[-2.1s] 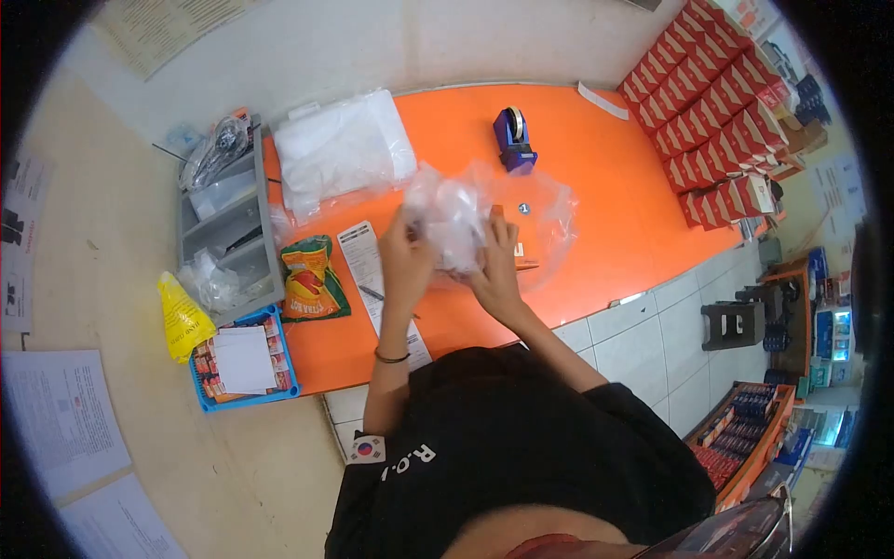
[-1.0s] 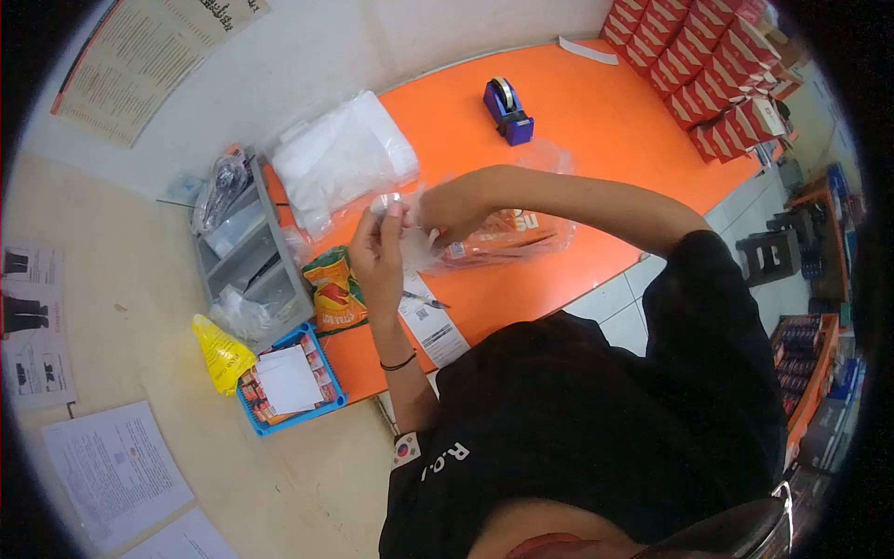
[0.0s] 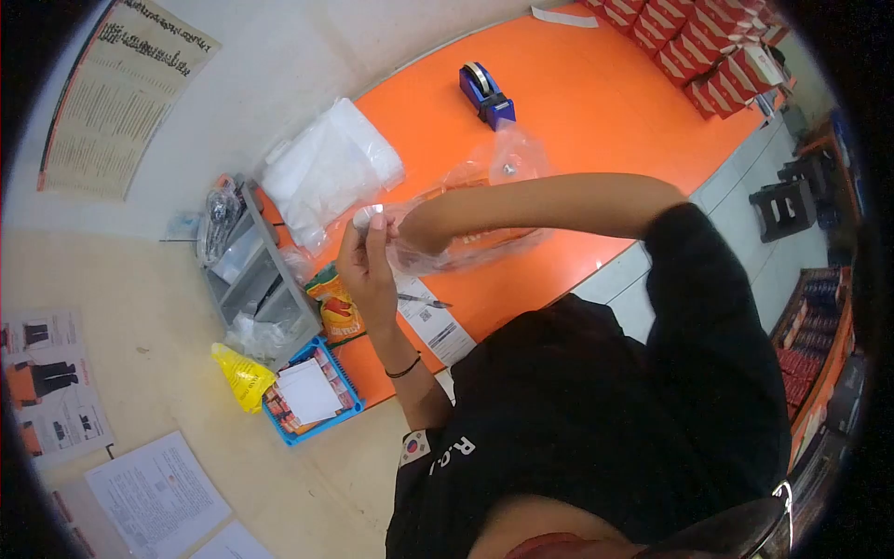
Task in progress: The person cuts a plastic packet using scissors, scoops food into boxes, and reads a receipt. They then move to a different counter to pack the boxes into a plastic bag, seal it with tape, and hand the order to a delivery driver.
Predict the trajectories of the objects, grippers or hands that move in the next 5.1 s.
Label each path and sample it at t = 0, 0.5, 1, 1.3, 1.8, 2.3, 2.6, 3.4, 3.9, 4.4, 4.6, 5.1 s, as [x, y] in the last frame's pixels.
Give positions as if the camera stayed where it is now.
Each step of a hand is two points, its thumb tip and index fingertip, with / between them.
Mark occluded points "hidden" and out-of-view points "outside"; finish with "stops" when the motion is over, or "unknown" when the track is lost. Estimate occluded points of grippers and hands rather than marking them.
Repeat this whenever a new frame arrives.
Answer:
clear plastic bag of food boxes: [482, 231] [493, 228] [489, 218] [476, 224] [517, 195] [514, 214] [515, 219] [517, 206] [458, 163] [505, 222] [475, 180] [500, 282]
left hand: [373, 215]/[384, 212] [354, 229]/[368, 231] [377, 220]/[368, 208] [428, 223]/[414, 205] [471, 209]/[447, 197] [488, 222]/[478, 197] [508, 198]/[504, 181] [558, 217]/[545, 204] [360, 114]/[328, 118] [377, 152]/[355, 153] [493, 246]/[467, 253] [516, 251]/[515, 249]
right hand: [384, 244]/[386, 245] [449, 235]/[450, 229] [566, 118]/[545, 117] [536, 157]/[516, 159] [459, 240]/[459, 193] [456, 257]/[459, 236] [558, 226]/[546, 192] [556, 204]/[536, 193] [490, 205]/[454, 200] [526, 213]/[492, 210] [525, 205]/[480, 203] [354, 321]/[362, 316]

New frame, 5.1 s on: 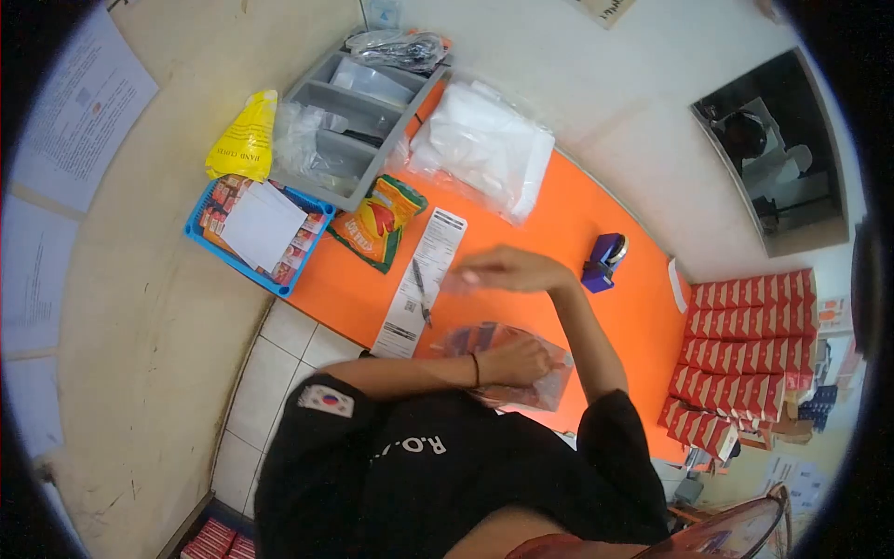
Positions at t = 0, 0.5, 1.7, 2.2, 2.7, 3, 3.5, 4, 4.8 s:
clear plastic bag of food boxes: [510, 366] [481, 356] [501, 357] [502, 366] [515, 357] [511, 358] [504, 358] stops
left hand: [546, 365]/[542, 362] [549, 366]/[564, 360] [530, 384]/[547, 368] [540, 358]/[543, 345] [547, 354]/[532, 357] [559, 360]/[537, 344] [544, 364]/[532, 363] [549, 363]/[538, 364] [533, 364]/[542, 348]
right hand: [465, 279]/[453, 277] [344, 183]/[342, 179] [552, 376]/[562, 349] [561, 371]/[582, 351] [536, 385]/[548, 371] [539, 384]/[551, 368] [544, 377]/[550, 367] [558, 381]/[568, 351] [556, 369]/[552, 366]

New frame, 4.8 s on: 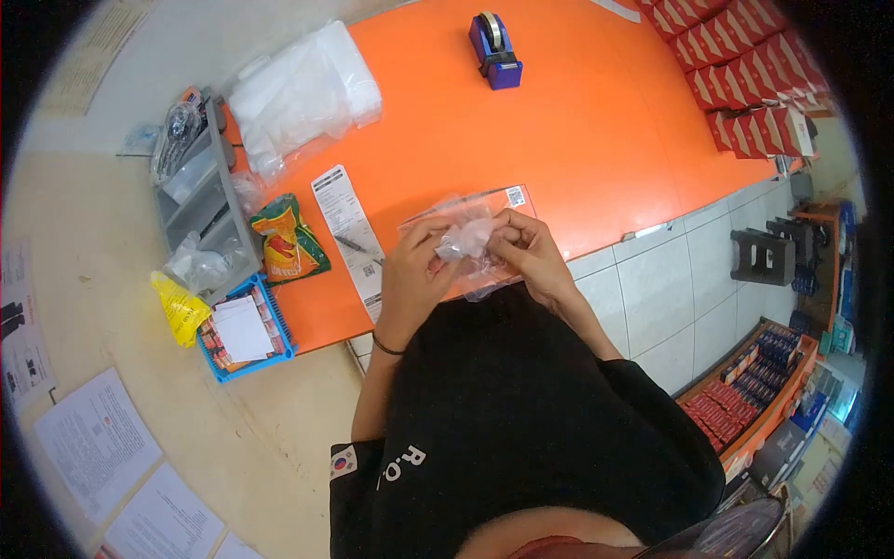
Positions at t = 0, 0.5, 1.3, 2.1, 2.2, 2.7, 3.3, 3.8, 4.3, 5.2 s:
clear plastic bag of food boxes: [467, 240] [470, 242] [479, 238] [564, 183] [585, 156] [607, 128] stops
long white paper receipt: [352, 240] [352, 240] [352, 240] [352, 240] [352, 240] [352, 240] [352, 240] [352, 240] [352, 240] [492, 188]
strip of clear tape: hidden hidden hidden hidden hidden hidden [523, 111] [522, 148] [476, 150] [532, 158]
left hand: [459, 250]/[454, 226] [489, 256]/[465, 227] [494, 253]/[472, 221] [426, 219]/[423, 198] [428, 205]/[426, 184] [419, 127]/[414, 101] [508, 68]/[488, 51] [515, 83]/[510, 98] [429, 100]/[427, 96] [457, 110]/[475, 113]
right hand: [484, 236]/[479, 234] [504, 234]/[503, 237] [507, 238]/[514, 236] [504, 203]/[500, 175] [541, 166]/[544, 140] [485, 56]/[508, 47] [534, 150]/[533, 159] [527, 207]/[529, 219] [532, 196]/[533, 204] [579, 196]/[586, 206]

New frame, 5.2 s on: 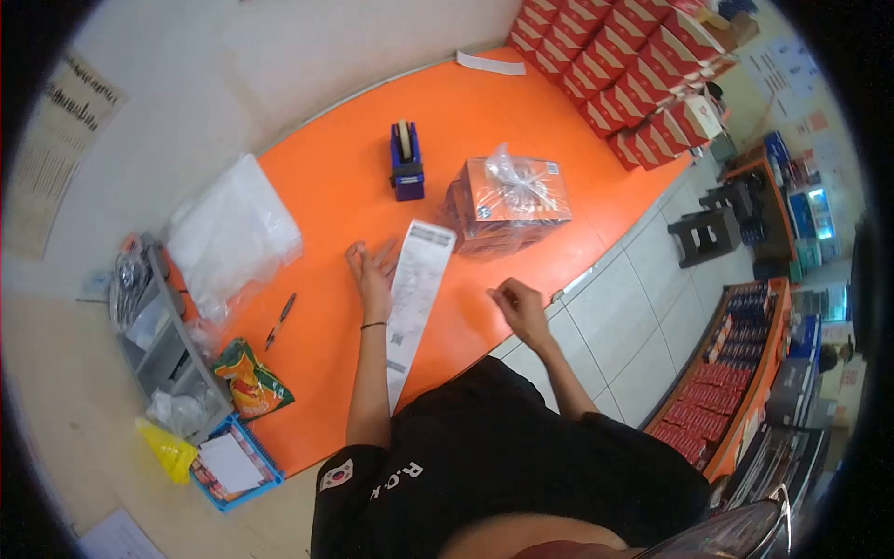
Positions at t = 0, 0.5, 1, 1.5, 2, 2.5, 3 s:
clear plastic bag of food boxes: [508, 201] [508, 201] [504, 202] [482, 30] outside outside outside
long white paper receipt: [412, 305] [471, 217] [476, 220] [410, 9] outside outside outside
strip of clear tape: [440, 268] [494, 202] hidden hidden hidden hidden hidden
left hand: [364, 242]/[381, 238] [466, 148]/[474, 153] [429, 199]/[435, 199] [429, 137]/[419, 119] outside outside outside
right hand: [491, 290]/[500, 295] [515, 237]/[519, 249] [519, 174]/[507, 157] outside unknown

